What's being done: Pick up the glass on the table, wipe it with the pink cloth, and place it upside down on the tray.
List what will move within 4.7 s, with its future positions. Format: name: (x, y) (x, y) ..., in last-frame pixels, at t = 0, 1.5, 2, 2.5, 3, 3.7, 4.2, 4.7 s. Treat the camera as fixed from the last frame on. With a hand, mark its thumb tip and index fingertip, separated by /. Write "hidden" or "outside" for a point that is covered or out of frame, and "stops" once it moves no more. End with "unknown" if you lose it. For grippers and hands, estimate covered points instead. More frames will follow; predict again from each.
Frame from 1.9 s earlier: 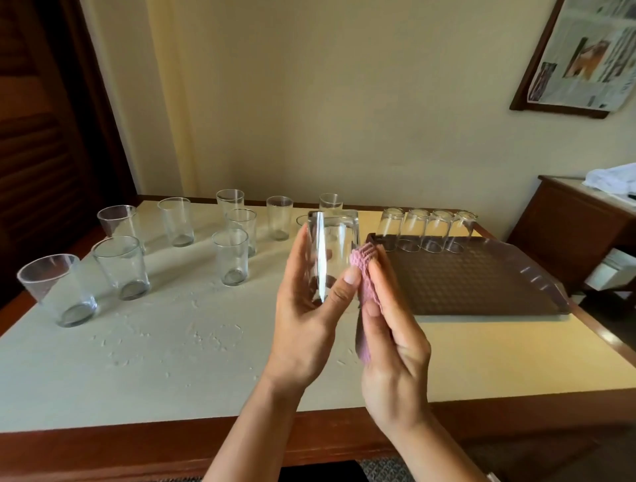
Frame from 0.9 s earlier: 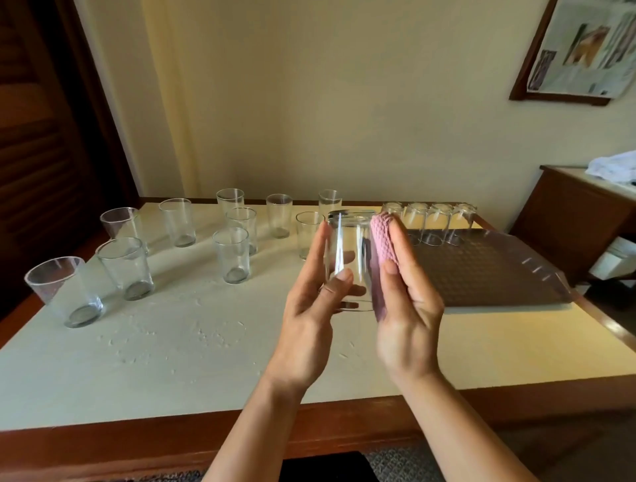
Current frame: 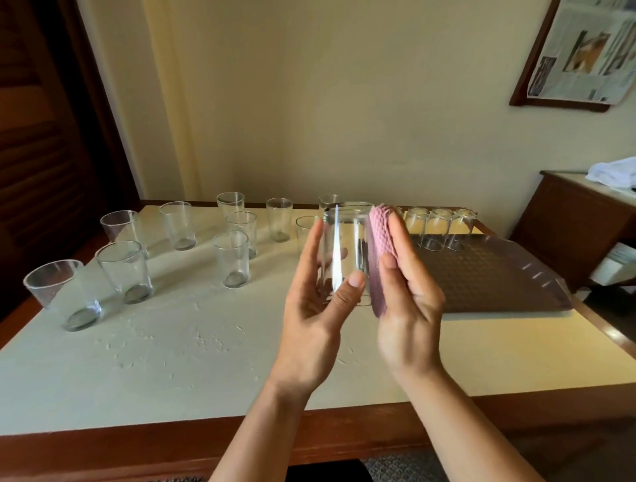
clear drinking glass: (348, 253) (343, 246) (349, 246) (334, 236) (328, 237) (340, 236) (344, 235) (339, 233)
pink cloth: (380, 246) (375, 252) (378, 238) (356, 233) (347, 251) (365, 223) (367, 230) (356, 250)
left hand: (359, 279)/(327, 221) (348, 262)/(327, 208) (352, 265)/(334, 217) (341, 251)/(326, 206) (323, 229)/(338, 223) (345, 261)/(324, 212) (345, 258)/(333, 222) (345, 255)/(331, 221)
right hand: (381, 257)/(399, 214) (372, 269)/(381, 225) (381, 254)/(386, 213) (360, 264)/(359, 221) (354, 286)/(355, 243) (371, 253)/(370, 213) (372, 257)/(372, 218) (362, 285)/(360, 248)

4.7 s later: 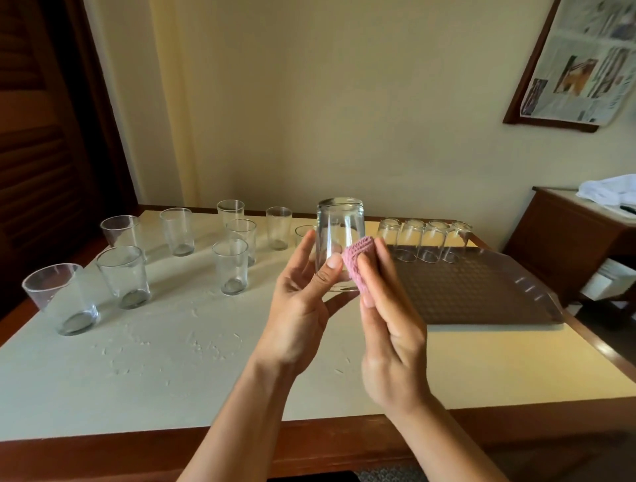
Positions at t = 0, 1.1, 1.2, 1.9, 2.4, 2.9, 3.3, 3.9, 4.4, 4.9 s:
clear drinking glass: (340, 244) (357, 251) (350, 249) (332, 302) (327, 309) (346, 313) (342, 312) (403, 297) (457, 276) (473, 279)
pink cloth: (356, 262) (379, 237) (371, 249) (335, 271) (334, 293) (347, 279) (339, 283) (443, 287) (521, 306) (514, 313)
left hand: (345, 266)/(332, 233) (352, 273)/(343, 235) (357, 275)/(334, 232) (350, 331)/(333, 274) (346, 332)/(326, 277) (363, 339)/(345, 282) (360, 331)/(342, 276) (423, 319)/(403, 275) (478, 290)/(459, 255) (491, 291)/(473, 260)
right hand: (361, 296)/(360, 260) (381, 265)/(385, 227) (376, 280)/(378, 242) (355, 278)/(333, 255) (361, 300)/(335, 284) (375, 288)/(350, 268) (363, 299)/(340, 272) (466, 300)/(448, 278) (530, 334)/(521, 305) (519, 336)/(515, 312)

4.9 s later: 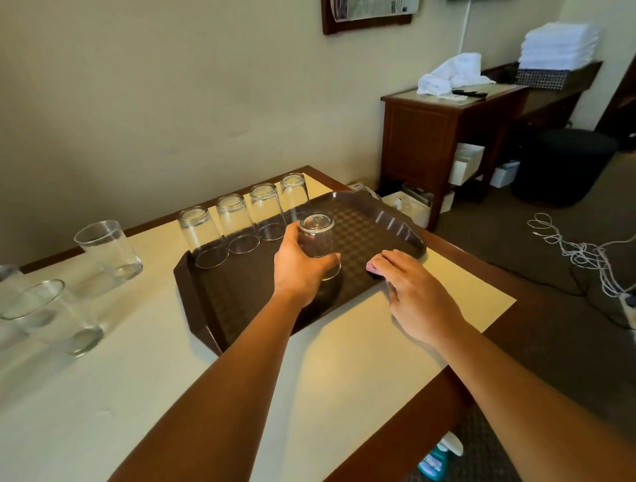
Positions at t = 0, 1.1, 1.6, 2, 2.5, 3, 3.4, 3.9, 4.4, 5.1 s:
clear drinking glass: (319, 245) (342, 198) (327, 192) stops
pink cloth: (373, 267) (371, 267) (372, 269) (372, 268) (373, 268) (358, 274) (218, 366) (114, 433) (128, 421) (129, 432)
left hand: (339, 254)/(309, 223) (350, 218)/(344, 169) (326, 210)/(327, 165) (328, 211)/(323, 167) (333, 212)/(328, 167) (287, 281)/(290, 245) (114, 441)/(122, 385) outside outside outside
right hand: (387, 292)/(373, 266) (385, 291)/(373, 265) (385, 293)/(374, 265) (386, 294)/(375, 266) (387, 292)/(375, 267) (376, 290)/(355, 265) (254, 373)/(208, 358) (138, 430)/(103, 425) (154, 427)/(124, 410) (158, 435)/(126, 419)

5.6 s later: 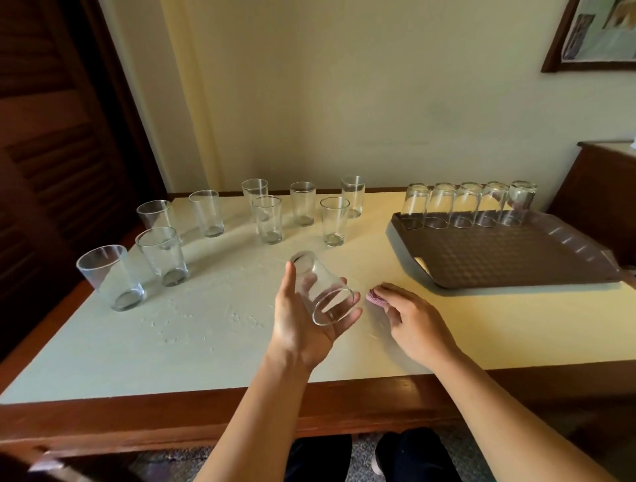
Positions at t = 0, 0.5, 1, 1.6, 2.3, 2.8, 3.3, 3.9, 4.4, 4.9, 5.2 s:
pink cloth: (376, 298) (384, 263) (391, 247) (405, 214) (419, 213) (409, 235) (403, 246) (412, 214) (386, 240) (401, 243) (387, 243)
clear drinking glass: (321, 288) (332, 267) (376, 252) (382, 243) (392, 240) (383, 242) (383, 246) (396, 250) (373, 234) (386, 246) (370, 235)
left hand: (300, 262)/(328, 275) (337, 257)/(336, 250) (366, 240)/(375, 228) (394, 238)/(375, 214) (399, 238)/(382, 208) (400, 237)/(371, 216) (365, 235)/(369, 209) (401, 245)/(379, 215) (365, 229)/(383, 223) (375, 242)/(369, 213) (370, 227)/(369, 218)
right hand: (387, 308)/(374, 292) (394, 274)/(386, 250) (395, 279)/(397, 242) (411, 239)/(411, 200) (420, 235)/(424, 194) (415, 246)/(412, 207) (406, 272)/(402, 231) (414, 241)/(411, 206) (399, 270)/(391, 235) (408, 271)/(403, 235) (398, 269)/(390, 233)

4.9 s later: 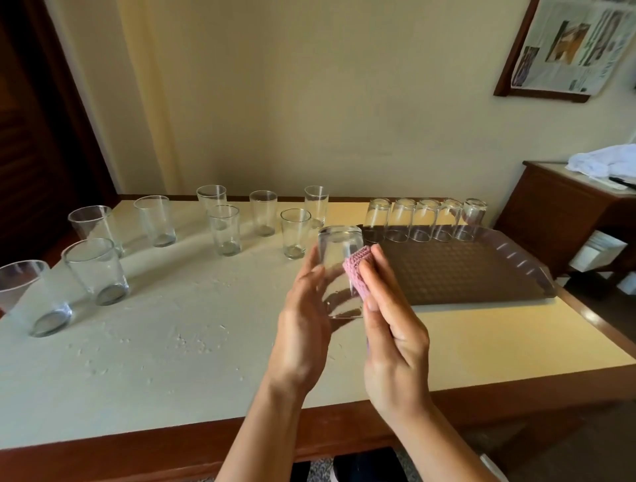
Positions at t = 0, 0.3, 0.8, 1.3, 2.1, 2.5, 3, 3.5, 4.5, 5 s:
pink cloth: (356, 271) (342, 271) (339, 291) (349, 270) (348, 260) (347, 261) (359, 248) (353, 244) (331, 279) (338, 271)
clear drinking glass: (342, 271) (327, 259) (322, 261) (332, 268) (333, 260) (335, 271) (345, 277) (337, 264) (316, 259) (328, 274)
left hand: (329, 270)/(326, 235) (324, 253)/(326, 240) (307, 254)/(317, 241) (321, 269)/(332, 242) (321, 261)/(334, 243) (316, 258)/(328, 242) (339, 280)/(327, 242) (340, 273)/(319, 239) (304, 252)/(301, 225) (312, 258)/(328, 244)
right hand: (362, 301)/(357, 264) (352, 298)/(344, 260) (349, 322)/(340, 284) (356, 298)/(352, 261) (355, 286)/(350, 251) (352, 288)/(348, 252) (365, 270)/(361, 238) (363, 267)/(361, 233) (340, 305)/(331, 268) (344, 297)/(337, 262)

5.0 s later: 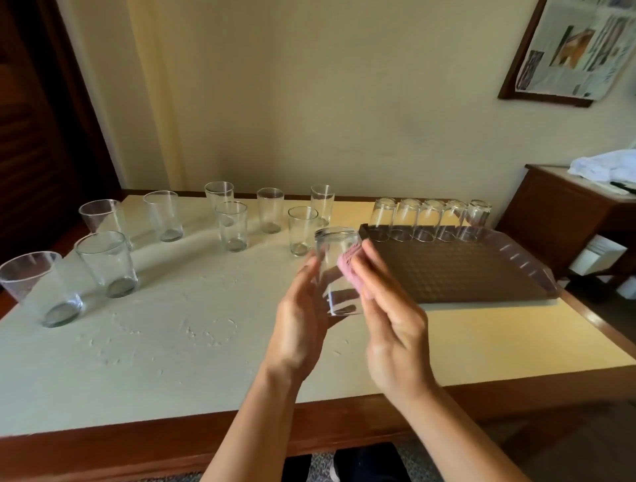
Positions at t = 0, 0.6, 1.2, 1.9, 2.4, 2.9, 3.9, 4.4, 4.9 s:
pink cloth: (350, 268) (354, 254) (352, 278) (364, 250) (356, 269) (367, 262) (364, 253) (361, 259) (360, 264)
clear drinking glass: (339, 271) (334, 259) (346, 261) (342, 247) (342, 251) (351, 253) (343, 258) (344, 250) (346, 247)
left hand: (324, 255)/(338, 242) (346, 267)/(336, 239) (336, 256)/(337, 237) (351, 258)/(337, 237) (340, 248)/(340, 228) (342, 256)/(337, 226) (347, 259)/(333, 229) (354, 255)/(333, 227) (336, 246)/(344, 227)
right hand: (355, 294)/(349, 259) (364, 276)/(358, 243) (357, 304)/(350, 270) (371, 269)/(368, 237) (360, 297)/(357, 259) (368, 288)/(368, 250) (371, 263)/(364, 224) (367, 282)/(363, 243) (364, 291)/(360, 255)

